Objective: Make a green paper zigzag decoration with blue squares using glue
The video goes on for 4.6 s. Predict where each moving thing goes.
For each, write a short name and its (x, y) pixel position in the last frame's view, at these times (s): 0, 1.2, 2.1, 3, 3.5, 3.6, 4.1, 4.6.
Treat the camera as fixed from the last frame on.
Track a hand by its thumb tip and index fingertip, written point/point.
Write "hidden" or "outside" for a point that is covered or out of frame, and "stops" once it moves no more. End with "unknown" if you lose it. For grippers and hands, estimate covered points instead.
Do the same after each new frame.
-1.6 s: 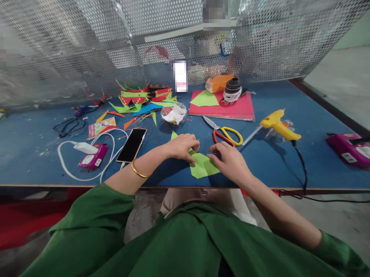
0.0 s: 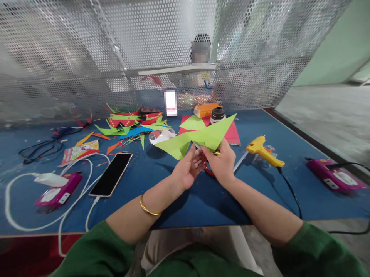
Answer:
folded green paper with pointed wings: (197, 137) (192, 144) (196, 152) (202, 154) stops
yellow hot glue gun: (261, 150) (261, 150) (312, 163) (230, 181) stops
left hand: (194, 141)/(204, 148) (192, 147)/(193, 146) (195, 154)/(197, 153) (198, 156)/(202, 156) stops
right hand: (203, 146)/(208, 142) (224, 153)/(226, 152) (294, 170)/(286, 160) (223, 188)/(219, 192) (222, 185)/(219, 194) (222, 185)/(219, 192) (221, 185)/(220, 194) (221, 184)/(216, 188)

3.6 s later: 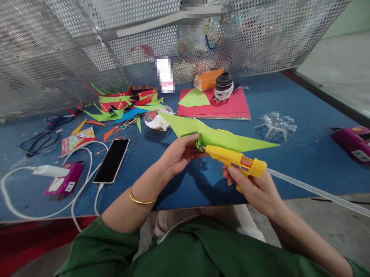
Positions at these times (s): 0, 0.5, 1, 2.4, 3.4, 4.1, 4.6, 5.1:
folded green paper with pointed wings: (203, 133) (205, 133) (204, 133) (205, 134) (198, 132) (198, 111) (200, 114) (202, 117)
yellow hot glue gun: (237, 161) (237, 160) (236, 160) (237, 161) (280, 116) (281, 121) stops
right hand: (227, 168)/(224, 174) (226, 167)/(225, 176) (226, 166)/(221, 170) (227, 168)/(220, 166) (272, 121)/(285, 123) (209, 127)/(207, 122) (201, 134)/(202, 124) (203, 132)/(202, 126)

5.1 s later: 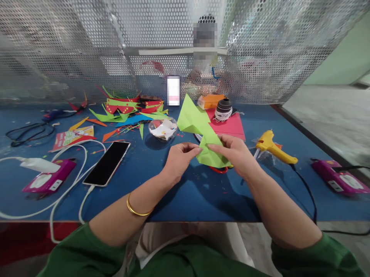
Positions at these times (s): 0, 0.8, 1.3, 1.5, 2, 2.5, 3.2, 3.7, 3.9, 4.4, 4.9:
folded green paper with pointed wings: (206, 133) (207, 134) (212, 131) (211, 132) (210, 134) (205, 138) (195, 145) (205, 151) (203, 149) (204, 153) (206, 154)
yellow hot glue gun: (272, 146) (272, 146) (272, 146) (272, 146) (272, 146) (272, 146) (272, 146) (272, 146) (272, 146) (269, 143) (315, 139)
left hand: (204, 149)/(200, 149) (208, 148)/(202, 151) (205, 145)/(201, 154) (203, 146)/(201, 152) (207, 150)/(202, 154) (202, 141)/(198, 137) (200, 147)/(197, 141) (209, 157)/(205, 146) (204, 153)/(200, 142) (200, 154)/(206, 150) (202, 155)/(208, 153)
right hand: (206, 146)/(205, 140) (204, 150)/(206, 144) (207, 147)/(207, 142) (205, 148)/(206, 143) (206, 145)/(207, 140) (199, 150)/(204, 144) (215, 140)/(219, 132) (214, 139)/(218, 138) (210, 140)/(214, 140) (274, 156)/(273, 150) (289, 141)/(281, 142)

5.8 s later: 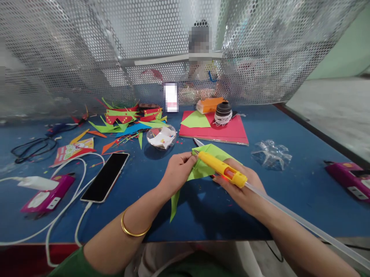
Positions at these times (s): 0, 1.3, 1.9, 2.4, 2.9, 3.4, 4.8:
folded green paper with pointed wings: (199, 165) (200, 168) (201, 168) (201, 168) (201, 168) (203, 162) (207, 169)
yellow hot glue gun: (223, 168) (223, 168) (223, 168) (224, 168) (223, 169) (238, 157) (281, 152)
left hand: (200, 155)/(198, 168) (202, 161)/(204, 162) (202, 160)/(205, 162) (203, 161)/(204, 165) (202, 162)/(203, 166) (201, 161)/(204, 162) (204, 157)/(203, 167)
right hand: (213, 175)/(220, 176) (215, 172)/(221, 175) (214, 173)/(218, 172) (215, 172)/(219, 172) (214, 173)/(223, 178) (226, 161)/(228, 165) (213, 151)/(209, 152)

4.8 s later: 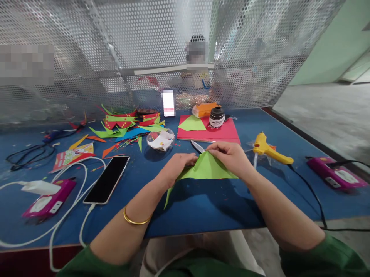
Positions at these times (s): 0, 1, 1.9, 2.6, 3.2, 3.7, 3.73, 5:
folded green paper with pointed wings: (205, 167) (206, 172) (205, 172) (206, 172) (207, 175) (205, 173) (205, 173) (187, 145)
scissors with red and yellow handles: (205, 154) (205, 154) (205, 154) (205, 154) (205, 154) (205, 154) (205, 154) (209, 162)
left hand: (201, 156)/(201, 165) (209, 168)/(205, 173) (202, 163)/(201, 167) (201, 166)/(200, 171) (202, 169)/(202, 173) (201, 166)/(201, 170) (201, 166)/(200, 170) (177, 144)/(176, 150)
right hand: (209, 151)/(206, 152) (203, 158)/(204, 156) (205, 164)/(206, 160) (206, 162)/(207, 155) (207, 160)/(207, 158) (206, 166)/(207, 158) (207, 166)/(207, 158) (217, 167)/(214, 158)

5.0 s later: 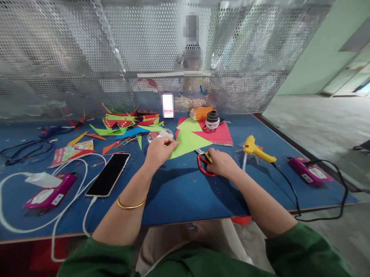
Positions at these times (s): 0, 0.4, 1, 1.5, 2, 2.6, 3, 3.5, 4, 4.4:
folded green paper with pointed wings: (186, 143) (190, 147) (200, 163) (191, 179) (188, 183) (189, 183) (189, 182) (188, 180) (189, 189) (188, 190)
scissors with red and yellow handles: (205, 160) (215, 148) (217, 151) stops
left hand: (177, 142)/(176, 147) (182, 146)/(180, 150) (196, 156)/(196, 156) (182, 168)/(178, 167) (183, 191)/(182, 177) (194, 205)/(189, 183) (178, 191)/(181, 183) (177, 190)/(180, 188) (187, 199)/(189, 197) (186, 195)/(188, 195)
right hand: (212, 164)/(209, 157) (219, 155)/(221, 149) (199, 154)/(199, 150) (199, 163)/(198, 164) (200, 184)/(195, 172) (195, 196)/(192, 178) (202, 189)/(198, 182) (196, 185)/(193, 185) (199, 196)/(197, 197) (207, 192)/(204, 195)

